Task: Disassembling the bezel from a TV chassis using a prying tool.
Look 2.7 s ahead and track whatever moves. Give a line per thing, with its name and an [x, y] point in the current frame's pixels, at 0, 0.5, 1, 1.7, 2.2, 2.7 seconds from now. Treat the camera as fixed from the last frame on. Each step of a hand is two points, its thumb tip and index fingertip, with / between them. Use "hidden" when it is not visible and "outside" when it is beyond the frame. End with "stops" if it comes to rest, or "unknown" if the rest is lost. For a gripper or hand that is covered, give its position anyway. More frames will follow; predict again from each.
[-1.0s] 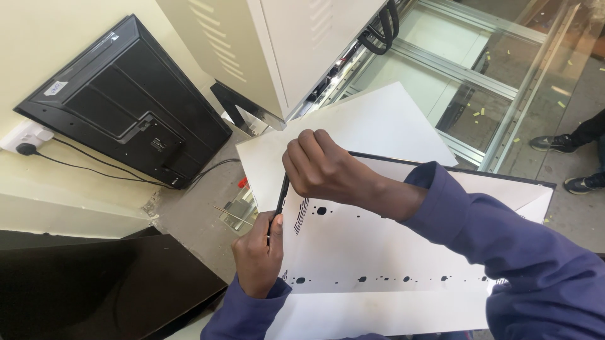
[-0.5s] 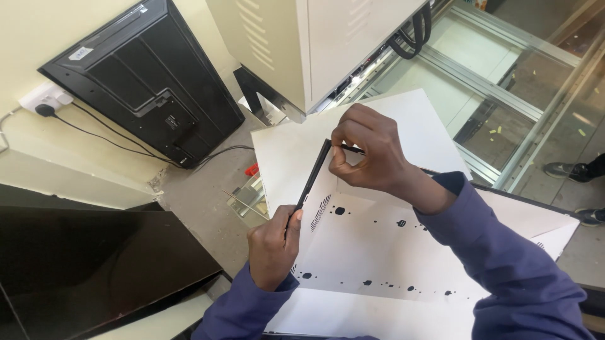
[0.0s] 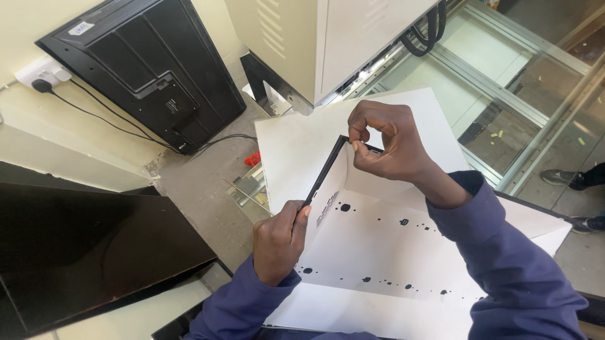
TV chassis with white interior and black rim: [408, 251] [409, 250] [411, 251] [368, 240] [365, 233] [379, 238]
small thin prying tool: [354, 144] [391, 134] [374, 132] hidden hidden hidden
left hand: [306, 210]/[305, 211] [306, 207]/[306, 210] [308, 206]/[308, 207] [268, 180]/[264, 191] [264, 186]/[264, 193] [314, 212]/[306, 189]
right hand: [360, 144]/[360, 145] [392, 138]/[387, 150] [376, 129]/[376, 134] [508, 305]/[506, 298] outside outside

